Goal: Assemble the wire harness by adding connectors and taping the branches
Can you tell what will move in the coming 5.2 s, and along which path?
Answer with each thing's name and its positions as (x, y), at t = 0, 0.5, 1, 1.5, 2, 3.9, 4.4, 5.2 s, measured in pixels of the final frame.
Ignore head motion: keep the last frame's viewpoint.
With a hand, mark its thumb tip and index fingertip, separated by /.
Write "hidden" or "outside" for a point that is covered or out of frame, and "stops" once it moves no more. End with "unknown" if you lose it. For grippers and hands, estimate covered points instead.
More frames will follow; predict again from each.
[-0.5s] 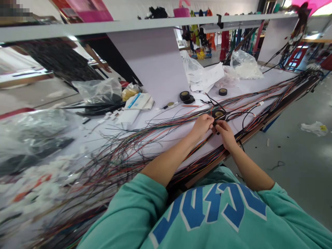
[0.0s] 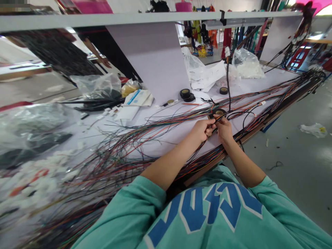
thin, nearly used-up tape roll: (216, 123) (209, 111) (217, 121) hidden hidden hidden hidden hidden
wire harness with black taped branch: (216, 121) (215, 121) (214, 119) (215, 120) (213, 114) (226, 134) (227, 143) (221, 143)
left hand: (214, 122)/(213, 122) (214, 119)/(212, 120) (216, 120)/(215, 119) (219, 118)/(217, 120) (213, 111)/(209, 110) unknown
right hand: (213, 121)/(215, 117) (216, 122)/(215, 120) (220, 122)/(224, 116) (212, 121)/(211, 121) (209, 120)/(209, 123) (225, 132)/(223, 132) (225, 139)/(222, 140) (220, 120)/(215, 112)

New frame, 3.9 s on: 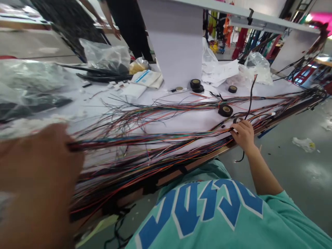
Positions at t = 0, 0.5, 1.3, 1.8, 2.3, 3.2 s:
large black tape roll: (225, 110) (225, 110) (223, 111) (223, 84) (221, 88) (221, 88)
wire harness with black taped branch: (231, 129) (229, 139) (227, 137) stops
right hand: (230, 128)/(227, 128) (228, 135)/(224, 136) (225, 116)/(222, 109) (223, 89)/(223, 83) (229, 92)/(228, 82) unknown

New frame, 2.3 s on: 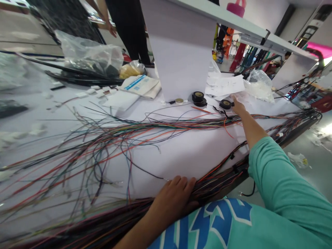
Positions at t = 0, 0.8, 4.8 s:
bundle of loose multicolored wires: (233, 119) (233, 119) (256, 115)

